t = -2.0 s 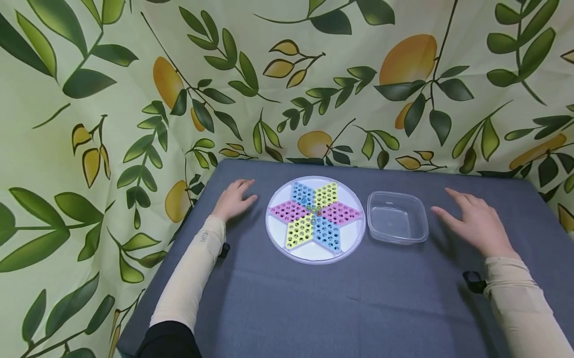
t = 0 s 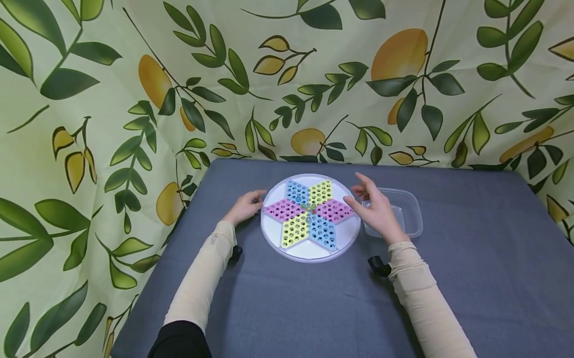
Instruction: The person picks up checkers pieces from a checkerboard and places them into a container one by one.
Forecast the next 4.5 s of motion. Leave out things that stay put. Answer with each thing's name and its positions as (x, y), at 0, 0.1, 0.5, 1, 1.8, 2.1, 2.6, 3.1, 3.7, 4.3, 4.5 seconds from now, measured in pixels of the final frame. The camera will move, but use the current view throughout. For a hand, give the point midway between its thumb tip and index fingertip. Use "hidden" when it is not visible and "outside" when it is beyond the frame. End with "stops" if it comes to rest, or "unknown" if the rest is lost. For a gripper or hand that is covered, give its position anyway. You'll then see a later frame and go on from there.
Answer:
clear glass marble: (309, 216) (309, 216) (309, 216) (309, 216) (309, 216) (309, 216) (308, 216) (308, 216) (310, 215) (329, 204) (337, 202)
right hand: (354, 186) (350, 187) (334, 194) (321, 202) (311, 218) (309, 219) (309, 222) (309, 221) (313, 217) (333, 205) (340, 202)

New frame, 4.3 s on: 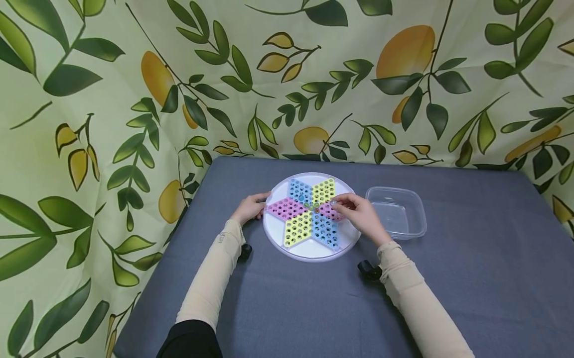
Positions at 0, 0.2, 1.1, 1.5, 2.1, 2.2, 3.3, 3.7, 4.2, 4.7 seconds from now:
clear glass marble: (333, 203) (340, 201) (369, 195) (375, 198) (375, 201) (374, 201) hidden hidden hidden hidden
right hand: (336, 205) (343, 202) (372, 195) (379, 196) (379, 201) (379, 202) (381, 197) (380, 194) (372, 187) (348, 187)

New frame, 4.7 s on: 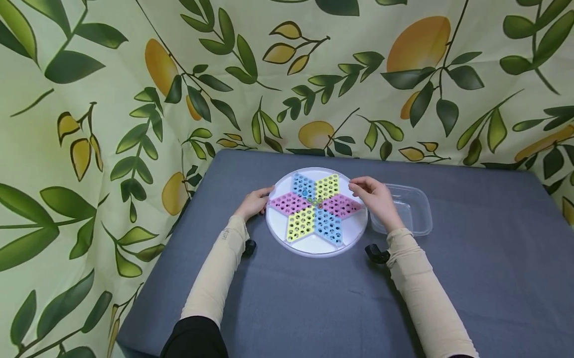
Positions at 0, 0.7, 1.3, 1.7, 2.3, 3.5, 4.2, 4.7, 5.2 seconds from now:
red glass marble: (320, 206) (319, 206) (319, 205) (319, 207) (320, 206) (344, 196) (373, 192) (379, 195) (380, 197)
right hand: (354, 184) (326, 202) (323, 206) (323, 208) (323, 209) (348, 198) (377, 192) (385, 195) (386, 197)

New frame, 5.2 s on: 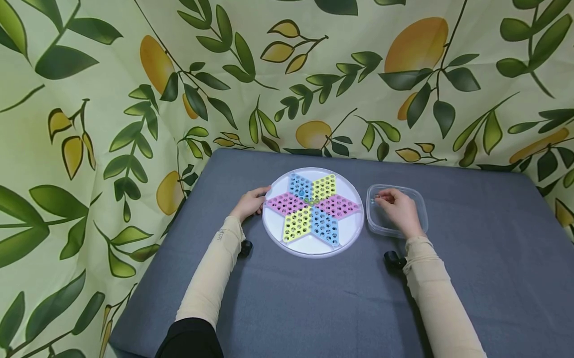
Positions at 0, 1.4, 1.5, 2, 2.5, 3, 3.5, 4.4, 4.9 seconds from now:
red glass marble: (377, 198) (376, 201) (376, 201) hidden hidden hidden (410, 221) stops
right hand: (383, 197) (383, 199) (383, 198) (381, 195) (375, 188) (349, 189) (331, 194) (322, 200) (319, 199)

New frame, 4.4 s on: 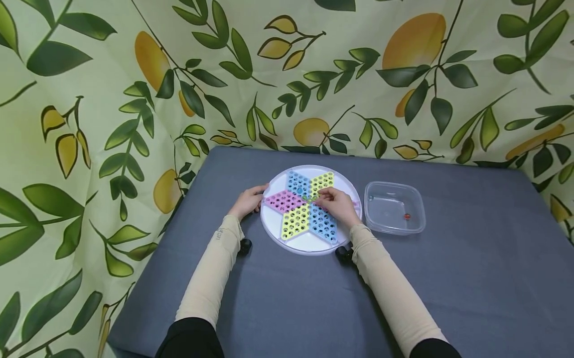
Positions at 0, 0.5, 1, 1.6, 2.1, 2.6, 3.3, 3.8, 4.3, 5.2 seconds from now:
yellow glass marble: (314, 199) (313, 197) (314, 197) (315, 197) (319, 195) (323, 188) (345, 182) (366, 183) (374, 188) (374, 193)
right hand: (320, 198) (317, 197) (317, 199) (320, 199) (323, 196) (326, 189) (349, 183) (371, 182) (379, 188) (378, 192)

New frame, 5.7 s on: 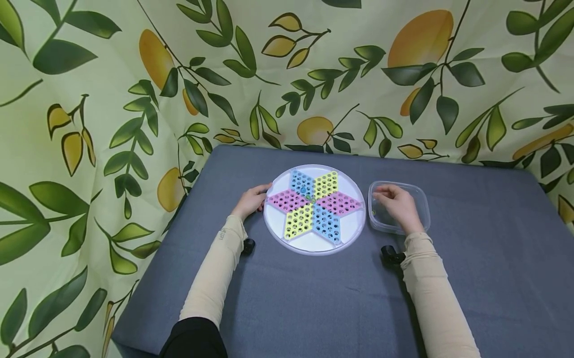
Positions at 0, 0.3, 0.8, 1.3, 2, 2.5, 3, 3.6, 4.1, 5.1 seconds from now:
right hand: (380, 192) (378, 189) (369, 185) (349, 185) (322, 194) (318, 199) (316, 200) (315, 200) (315, 201) (321, 196)

